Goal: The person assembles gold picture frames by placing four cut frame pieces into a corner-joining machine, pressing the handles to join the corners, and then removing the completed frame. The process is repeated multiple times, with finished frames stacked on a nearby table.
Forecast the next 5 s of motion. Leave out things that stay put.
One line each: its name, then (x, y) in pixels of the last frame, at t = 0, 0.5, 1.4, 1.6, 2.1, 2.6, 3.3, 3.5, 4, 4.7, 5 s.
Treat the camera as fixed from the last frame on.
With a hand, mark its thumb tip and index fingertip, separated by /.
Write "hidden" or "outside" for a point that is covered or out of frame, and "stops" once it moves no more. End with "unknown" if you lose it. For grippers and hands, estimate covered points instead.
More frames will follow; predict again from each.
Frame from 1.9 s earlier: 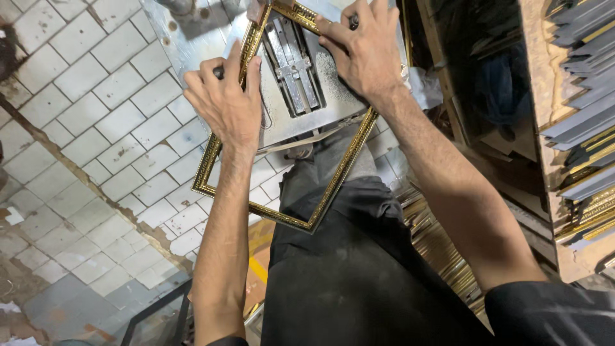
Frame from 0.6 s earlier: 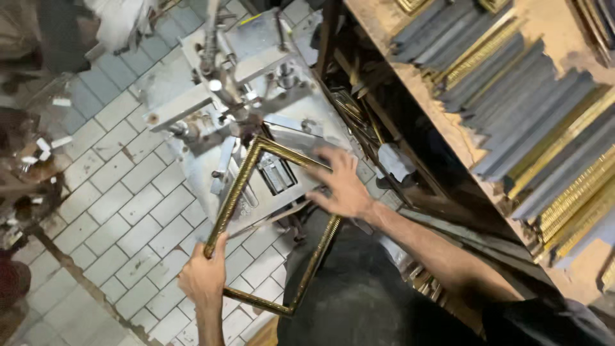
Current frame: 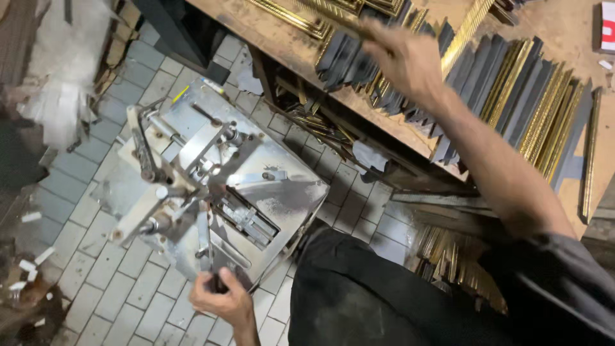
gold picture frame: (399, 19) (393, 5) outside outside hidden hidden hidden hidden hidden hidden hidden
short gold frame piece: hidden hidden (321, 212) (266, 221) (221, 243) (209, 234) (215, 234) (213, 234) (221, 242) (224, 252) (224, 252)
long gold frame piece: hidden hidden hidden hidden (485, 108) (295, 187) (287, 187) (289, 187) (293, 193) (292, 199) (292, 199)
short gold frame piece: hidden hidden hidden hidden hidden hidden hidden hidden hidden (399, 112) (295, 208)
left hand: (225, 267)/(198, 271) (235, 269)/(214, 270) (334, 220)/(317, 214) (280, 239)/(271, 234) (225, 265)/(219, 263) (219, 234)/(207, 228) (226, 233)/(215, 228) (229, 236)/(218, 230) (227, 242)/(217, 238) (287, 242)/(248, 243) (314, 223)/(297, 207)
right hand: (372, 44)/(369, 27) (371, 48)/(374, 38) (369, 199)/(369, 178) (485, 119)/(517, 107) (498, 142)/(492, 130) (290, 193)/(279, 184) (261, 194)/(252, 186) (261, 195)/(252, 188) (260, 206)/(260, 198) (376, 102)/(385, 100) (385, 203)/(371, 170)

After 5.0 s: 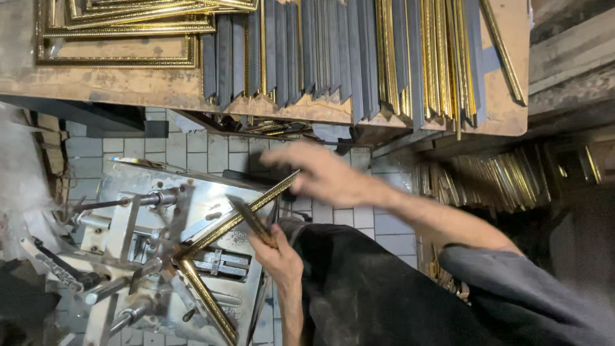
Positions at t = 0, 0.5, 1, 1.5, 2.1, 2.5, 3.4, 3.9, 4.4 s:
short gold frame piece: (209, 301) (209, 301) (209, 301) (209, 301) (209, 301) (209, 301) (209, 301) (253, 342) outside
long gold frame piece: (242, 213) (242, 213) (242, 213) (242, 213) (242, 213) (242, 213) (242, 213) (316, 305) (217, 324)
short gold frame piece: (253, 223) (234, 272) (239, 292) (194, 304) (192, 269) (195, 271) (192, 269) (188, 233) (184, 188)
long gold frame piece: hidden (418, 57) (330, 123) (235, 193) (253, 204) (237, 200) (237, 199) (202, 273) (305, 259)
left hand: (276, 227)/(256, 221) (259, 277)/(246, 273) (255, 305)/(242, 295) (217, 318)/(195, 314) (203, 269)/(189, 269) (207, 270)/(194, 271) (205, 262)/(189, 264) (292, 295)/(288, 289) (245, 332)/(227, 324)
right hand: (301, 187)/(283, 161) (410, 32)/(422, 19) (307, 58)/(284, 30) (245, 205)/(218, 212) (252, 220)/(229, 223) (212, 223)/(202, 219) (209, 222)/(199, 212) (222, 258)/(195, 267) (229, 180)/(197, 183)

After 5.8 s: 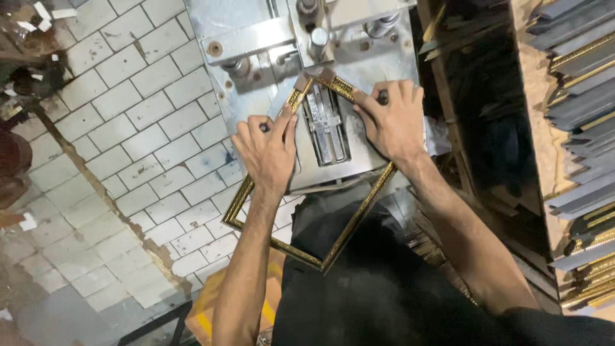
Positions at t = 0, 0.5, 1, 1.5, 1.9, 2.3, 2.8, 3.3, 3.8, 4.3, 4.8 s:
gold picture frame: (313, 173) (312, 170) (262, 180) (239, 182) (305, 175) (322, 177) (311, 156) (311, 166) (305, 177) (426, 95) hidden
left hand: (295, 120)/(290, 107) (306, 259)/(306, 251) (220, 267)/(229, 256) (109, 281)/(139, 264) (310, 86)/(308, 96) (295, 146)/(290, 131) (295, 112)/(270, 91) (295, 117)/(257, 98) (258, 175)/(224, 168) (224, 187)/(181, 182) (282, 149)/(254, 141)
right hand: (356, 108)/(355, 94) (353, 132)/(356, 93) (349, 128)/(352, 92) (348, 125)/(351, 93) (361, 136)/(357, 88) (360, 128)/(365, 112) (352, 102)/(356, 89) (353, 107)/(356, 94) (353, 159)/(357, 130) (428, 175)/(427, 155) unknown

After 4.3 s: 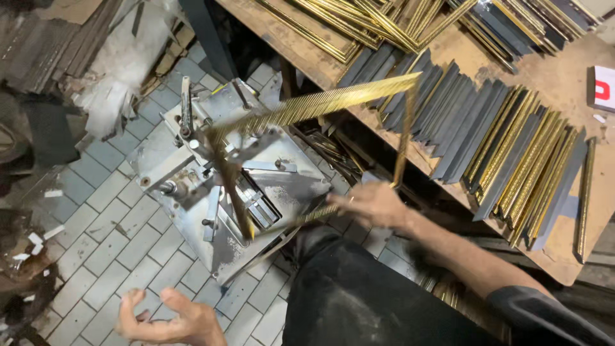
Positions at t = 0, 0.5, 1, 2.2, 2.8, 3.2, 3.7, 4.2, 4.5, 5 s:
gold picture frame: (315, 159) hidden hidden (394, 9) stops
short gold frame piece: hidden hidden hidden (257, 230) (251, 246) (240, 228) (228, 212) (228, 213) (227, 218) (243, 244)
long gold frame piece: hidden hidden hidden (508, 183) (519, 186) (381, 192) (296, 183) (297, 184) (298, 184) (311, 195)
left hand: (183, 280)/(148, 290) (237, 243)/(213, 247) (230, 254)/(212, 258) (272, 245)/(275, 244) (261, 259)/(254, 251) (242, 253)/(234, 237) (236, 220)/(225, 212) (235, 219)/(225, 212) (234, 218)/(225, 211) (230, 231)/(223, 234)

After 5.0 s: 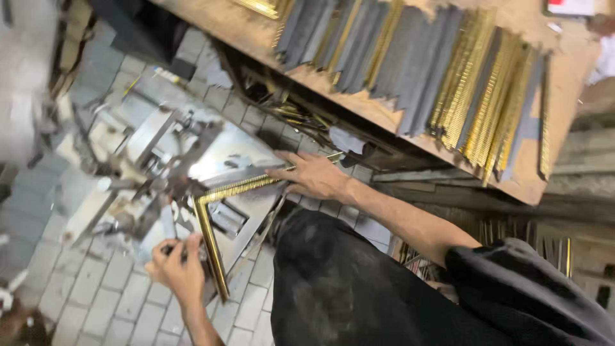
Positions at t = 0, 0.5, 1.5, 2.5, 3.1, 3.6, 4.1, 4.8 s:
long gold frame piece: (271, 179) (474, 66) (485, 71) stops
short gold frame piece: hidden hidden (278, 215) (203, 245) (178, 220) (181, 217) (182, 219) (216, 327)
long gold frame piece: hidden hidden hidden hidden (255, 172) (253, 170) (256, 169) (256, 255)
left hand: (197, 235)/(190, 239) (190, 240)/(186, 243) (287, 211)/(285, 206) (216, 260)/(198, 252) (188, 217)/(175, 221) (190, 221)/(177, 222) (189, 219)/(179, 219) (243, 255)/(242, 244)
right hand: (289, 194)/(266, 175) (467, 96)/(480, 76) (393, 161)/(395, 130) unknown

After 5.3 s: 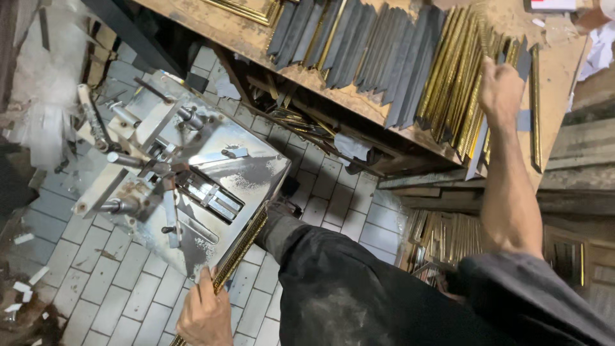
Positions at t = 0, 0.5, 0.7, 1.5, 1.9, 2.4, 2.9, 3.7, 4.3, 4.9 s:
gold picture frame: hidden hidden hidden (234, 229) (235, 232) (235, 231) (233, 237) (247, 253) (204, 329) (253, 236)
long gold frame piece: (483, 43) (286, 157) (281, 213) hidden hidden hidden hidden hidden hidden hidden
short gold frame piece: (205, 315) (195, 319) outside hidden hidden hidden hidden hidden hidden hidden
long gold frame piece: (223, 274) (277, 239) (285, 283) hidden hidden hidden hidden hidden hidden hidden
left hand: (213, 269)/(207, 269) (266, 229)/(248, 242) (271, 267)/(254, 284) (198, 231)/(183, 218) (193, 210)/(179, 207) (192, 208)/(171, 207) (196, 211)/(185, 207) outside/(274, 343) (138, 262)/(151, 258) (214, 231)/(201, 226)
right hand: (486, 65)/(487, 79) (271, 205)/(266, 199) (303, 125)/(315, 100) (238, 168)/(228, 162) (227, 172)/(213, 164) (226, 169)/(220, 161) (225, 172)/(216, 164) (252, 183)/(224, 159) (238, 178)/(221, 164) (247, 185)/(236, 168)

